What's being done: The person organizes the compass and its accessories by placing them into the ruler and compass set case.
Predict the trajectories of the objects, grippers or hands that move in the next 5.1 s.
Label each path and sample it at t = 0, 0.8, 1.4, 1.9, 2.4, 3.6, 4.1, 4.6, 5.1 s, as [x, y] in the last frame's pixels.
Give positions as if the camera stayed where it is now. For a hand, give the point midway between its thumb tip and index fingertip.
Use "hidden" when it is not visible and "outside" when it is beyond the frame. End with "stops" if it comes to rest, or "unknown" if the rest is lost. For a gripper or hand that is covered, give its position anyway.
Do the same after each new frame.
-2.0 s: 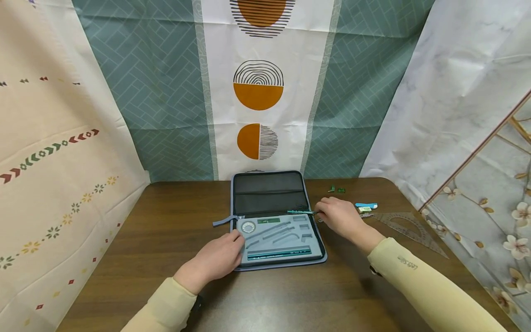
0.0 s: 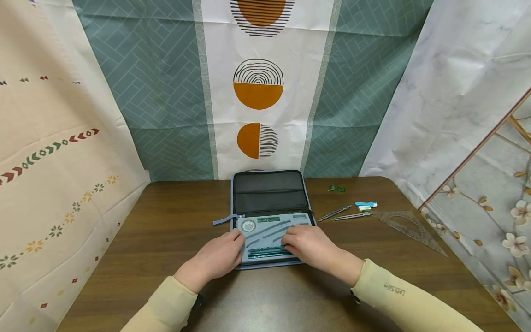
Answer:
right hand: [282, 248] [278, 250] [279, 250] [280, 251] [280, 251] [306, 229] [326, 221] [341, 218] [353, 217]

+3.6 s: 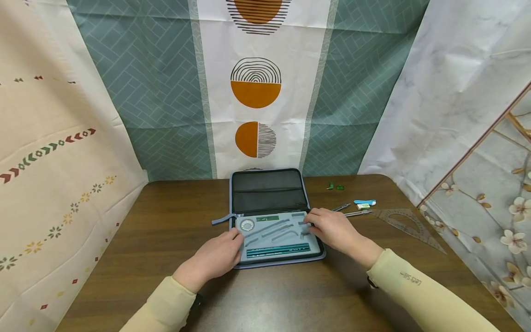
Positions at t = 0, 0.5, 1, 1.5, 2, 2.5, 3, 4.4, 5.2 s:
silver metal compass: [354, 214] [354, 214] [354, 214] [354, 214] [351, 215] [351, 215] [351, 215] [348, 215] [344, 216]
right hand: [305, 228] [324, 220] [339, 216] [352, 215] [357, 214] [358, 216] [357, 215] [358, 216] [353, 217]

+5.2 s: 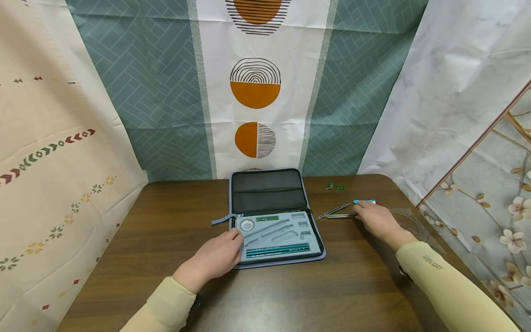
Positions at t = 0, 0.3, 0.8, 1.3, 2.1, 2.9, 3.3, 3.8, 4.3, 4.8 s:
silver metal compass: [344, 216] [340, 215] [326, 215] [309, 218] [283, 224] [267, 227] stops
right hand: [353, 217] [348, 216] [335, 215] [318, 216] [293, 219] [276, 224] [271, 226] stops

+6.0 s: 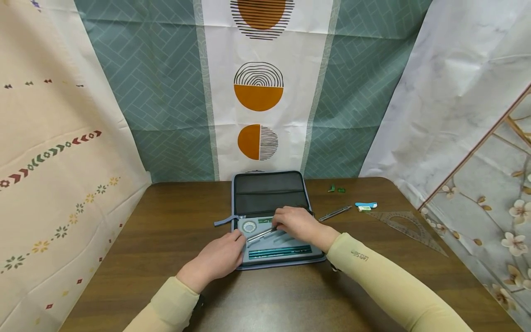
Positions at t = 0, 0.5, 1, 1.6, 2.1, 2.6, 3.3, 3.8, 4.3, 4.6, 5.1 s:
right hand: [273, 229] [284, 225] [305, 219] [324, 214] [337, 213] [343, 212] stops

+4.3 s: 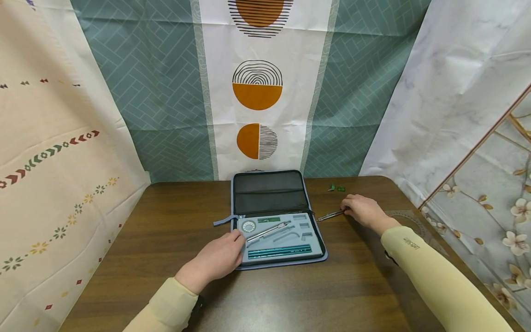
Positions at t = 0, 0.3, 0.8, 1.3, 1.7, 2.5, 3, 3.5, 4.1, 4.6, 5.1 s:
silver metal compass: [334, 214] [333, 214] [332, 214] [331, 215] [332, 214] [325, 213] [310, 217] [292, 223] [278, 232] [273, 235] [268, 237]
right hand: [342, 213] [343, 213] [343, 214] [344, 215] [344, 214] [336, 213] [322, 214] [306, 219] [290, 225] [284, 229] [279, 232]

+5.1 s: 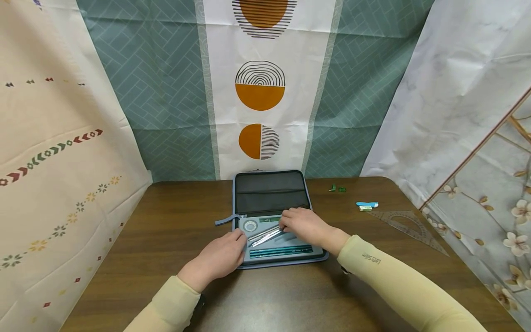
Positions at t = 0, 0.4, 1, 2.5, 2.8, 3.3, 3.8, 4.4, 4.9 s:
right hand: [280, 231] [279, 232] [280, 232] [281, 232] [285, 228] [310, 212] [326, 202] [339, 193] [337, 186]

